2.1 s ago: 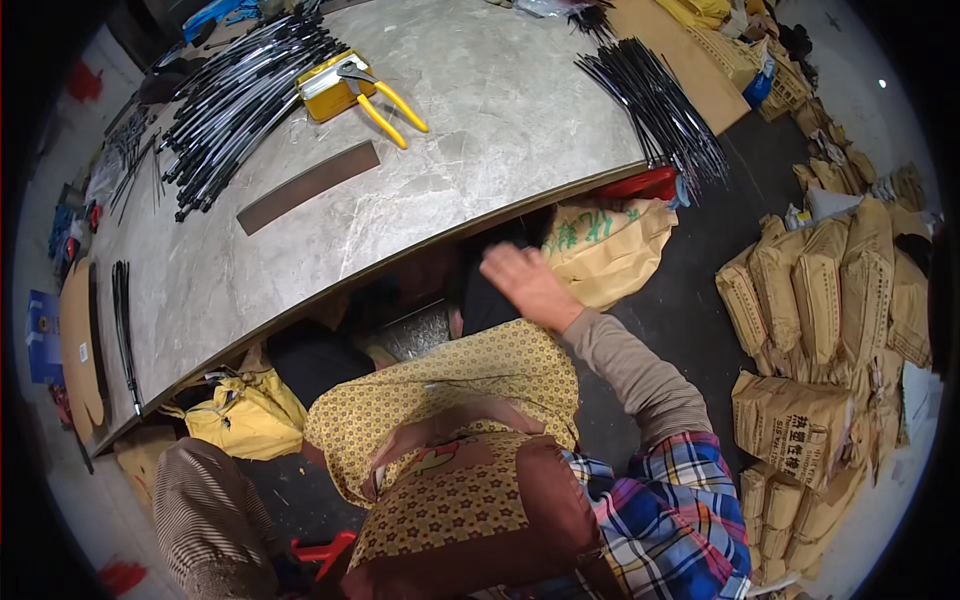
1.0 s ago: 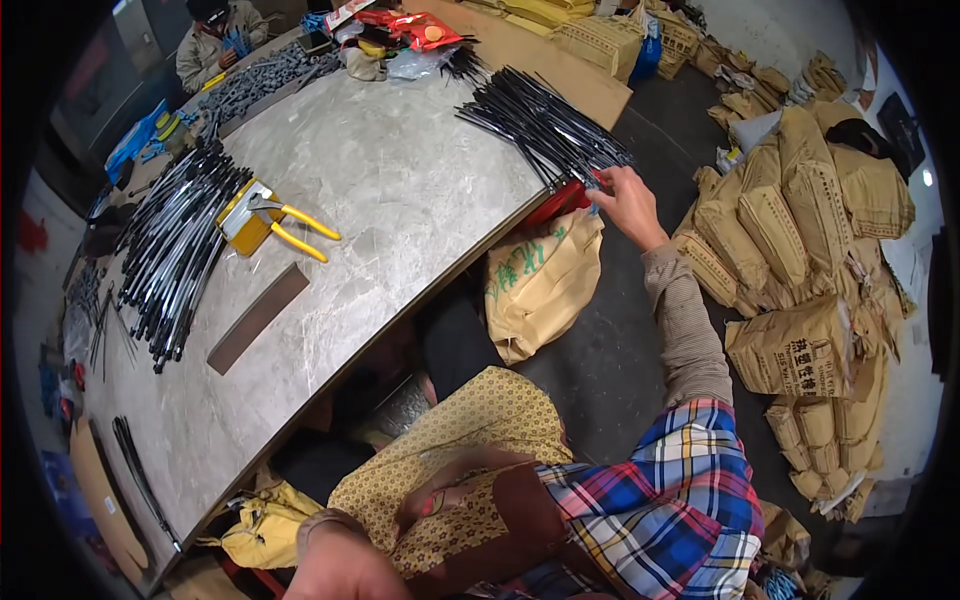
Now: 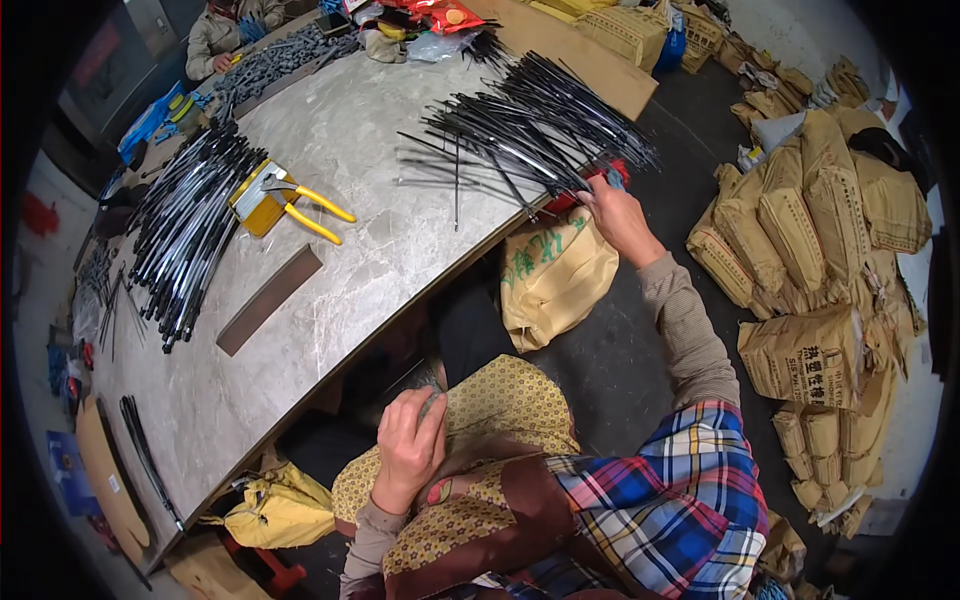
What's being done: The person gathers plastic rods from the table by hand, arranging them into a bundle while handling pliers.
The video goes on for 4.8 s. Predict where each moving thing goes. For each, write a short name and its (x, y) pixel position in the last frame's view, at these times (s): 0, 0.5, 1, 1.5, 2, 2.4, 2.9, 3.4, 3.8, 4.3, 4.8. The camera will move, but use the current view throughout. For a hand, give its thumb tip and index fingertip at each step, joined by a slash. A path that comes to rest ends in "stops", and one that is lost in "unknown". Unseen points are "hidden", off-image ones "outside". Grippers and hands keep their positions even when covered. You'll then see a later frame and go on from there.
bundle of thin black plastic rods: (510, 147) (486, 171) (456, 193) (455, 211) (441, 220) (432, 249) (342, 313) (333, 295) (405, 250) (396, 278) (396, 280)
left hand: (439, 415)/(441, 396) (446, 419)/(448, 406) (472, 401)/(471, 390) (481, 396)/(481, 385) (463, 353)/(473, 348) (458, 358)/(469, 352) (394, 303)/(432, 288) (396, 288)/(433, 282) (438, 238)/(459, 229) (410, 281)/(431, 274) (415, 286)/(435, 280)
right hand: (583, 195)/(599, 195) (576, 238)/(577, 210) (529, 239)/(532, 208) (536, 259)/(533, 219) (521, 272)/(526, 277) (495, 306)/(494, 307) (488, 358)/(485, 354) (528, 210)/(517, 225) (466, 294)/(464, 305) (525, 194)/(526, 191) (488, 176)/(485, 163)

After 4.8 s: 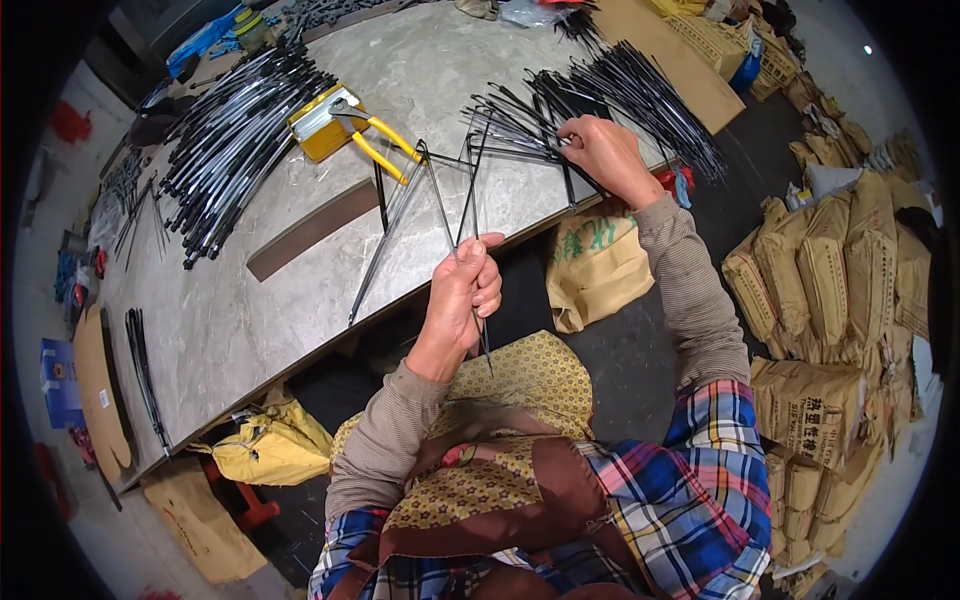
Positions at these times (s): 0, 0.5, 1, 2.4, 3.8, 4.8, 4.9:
bundle of thin black plastic rods: (458, 232) (460, 226) (431, 213) (259, 207) (335, 192) (229, 182) (229, 181)
left hand: (480, 242)/(500, 241) (481, 244)/(501, 242) (446, 227)/(468, 222) (276, 287)/(295, 283) (368, 270)/(391, 268) (265, 217)/(285, 207) (261, 220)/(283, 208)
right hand: (571, 150)/(569, 137) (559, 131)/(561, 124) (562, 78)/(566, 75) (562, 24)/(569, 28) (485, 70)/(488, 72) (539, 158)/(525, 163) (575, 109)/(548, 120)

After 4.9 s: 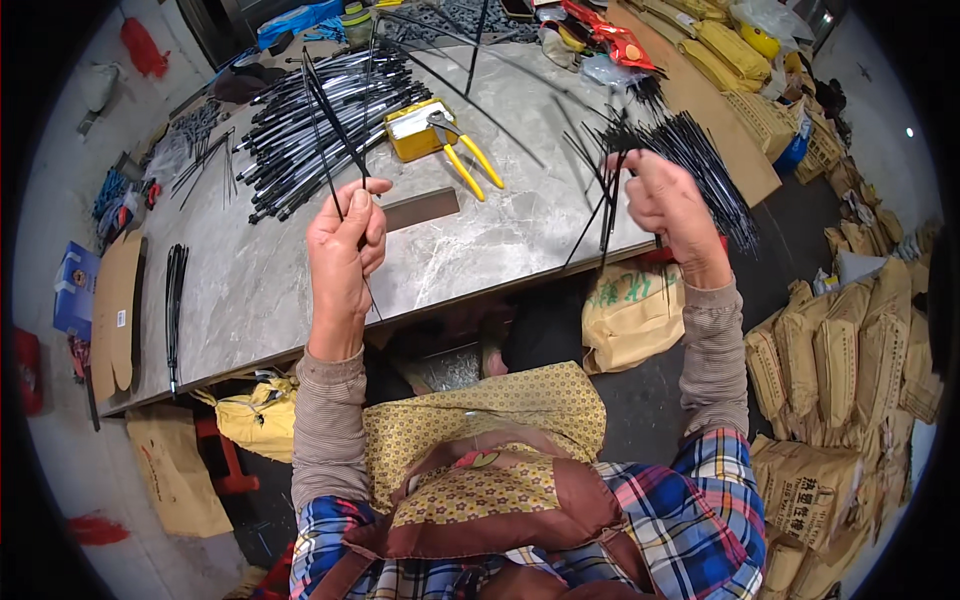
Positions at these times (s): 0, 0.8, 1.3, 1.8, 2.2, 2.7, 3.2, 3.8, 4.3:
bundle of thin black plastic rods: (342, 147) (365, 156) (519, 158) (533, 196) (508, 197) (444, 194) (461, 185) (461, 192) (515, 166)
left hand: (362, 190)/(383, 187) (383, 215)/(415, 221) (516, 214)/(540, 211) (522, 239)/(544, 260) (470, 244)/(497, 284) (420, 243)/(462, 262) (465, 251)/(483, 269) (486, 260)/(493, 272) (557, 219)/(571, 230)
right hand: (642, 164)/(619, 169) (724, 114)/(710, 124) (574, 151)/(570, 147) (665, 49)/(614, 50) (731, 102)/(697, 84) (720, 266)/(721, 263) (687, 209)/(693, 202) (671, 189)/(676, 190) (629, 205)/(626, 203)

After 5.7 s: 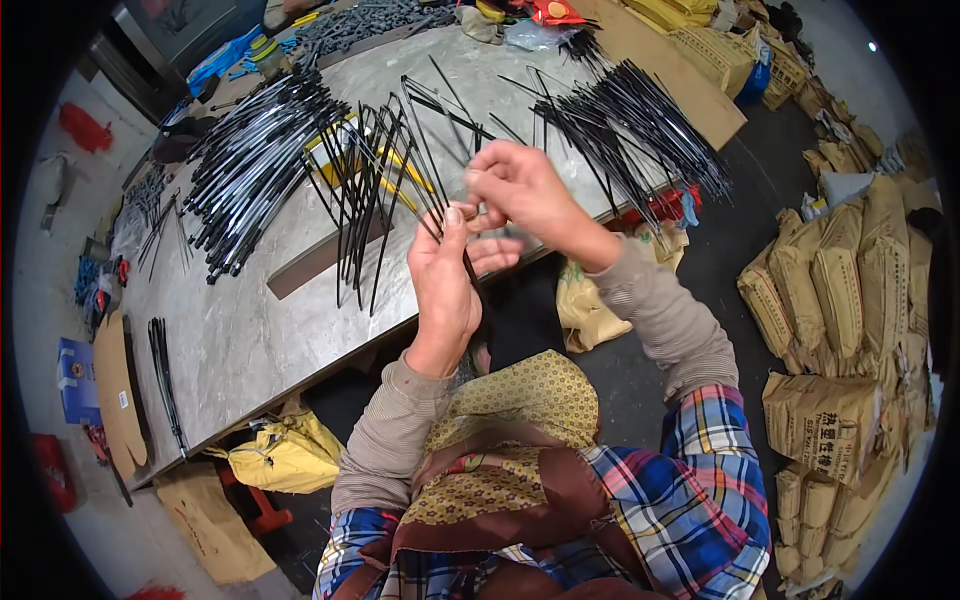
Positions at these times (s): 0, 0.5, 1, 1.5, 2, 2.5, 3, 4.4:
bundle of thin black plastic rods: (405, 180) (368, 198) (373, 179) (367, 207) (343, 209) (326, 207) (334, 208) (363, 171)
left hand: (450, 209)/(464, 208) (413, 232)/(435, 230) (417, 223)/(439, 219) (410, 224)/(426, 221) (368, 263)/(393, 267) (355, 267)/(381, 267) (362, 263)/(386, 261) (389, 210)/(407, 212)
right hand: (473, 174)/(476, 179) (571, 77)/(568, 71) (567, 39)/(564, 32) (447, 139)/(451, 148) (587, 133)/(589, 130) (599, 119)/(625, 123) (604, 125)/(608, 120) (438, 171)/(436, 177)

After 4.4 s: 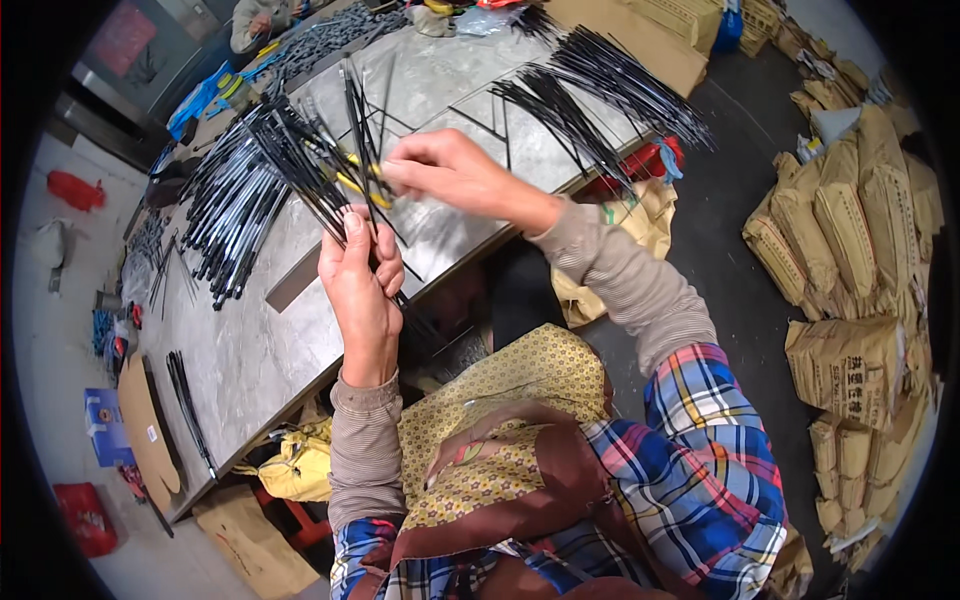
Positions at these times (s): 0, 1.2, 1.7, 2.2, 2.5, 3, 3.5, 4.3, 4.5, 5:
bundle of thin black plastic rods: (322, 180) (286, 242) (284, 256) (292, 262) (261, 269) (339, 229) (312, 216) (304, 225) (305, 224) (313, 226)
left hand: (352, 211)/(370, 210) (320, 270)/(343, 268) (317, 291)/(343, 293) (322, 316)/(347, 321) (302, 318)/(324, 319) (372, 278)/(391, 276) (337, 285)/(361, 279) (334, 281)/(358, 272) (333, 276)/(359, 263) (345, 272)/(369, 263)
right hand: (396, 166)/(397, 172) (359, 127)/(372, 129) (365, 125)/(385, 131) (381, 127)/(395, 136) outside (359, 171)/(365, 179) (643, 143)/(649, 151) (602, 170)/(602, 180) (617, 155)/(609, 179) (605, 153)/(610, 168)

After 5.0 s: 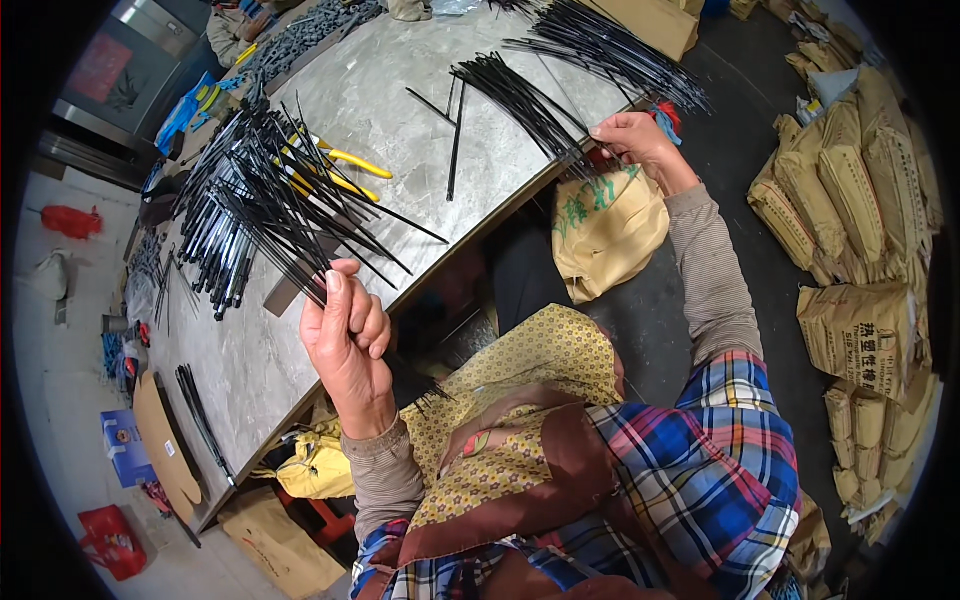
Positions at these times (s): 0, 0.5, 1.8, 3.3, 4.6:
bundle of thin black plastic rods: (293, 232) hidden (349, 152) (272, 248) hidden
right hand: (594, 123)/(602, 138) (592, 130)/(600, 141) (540, 107)/(539, 117) (558, 187)/(603, 164) (587, 147)/(576, 159)

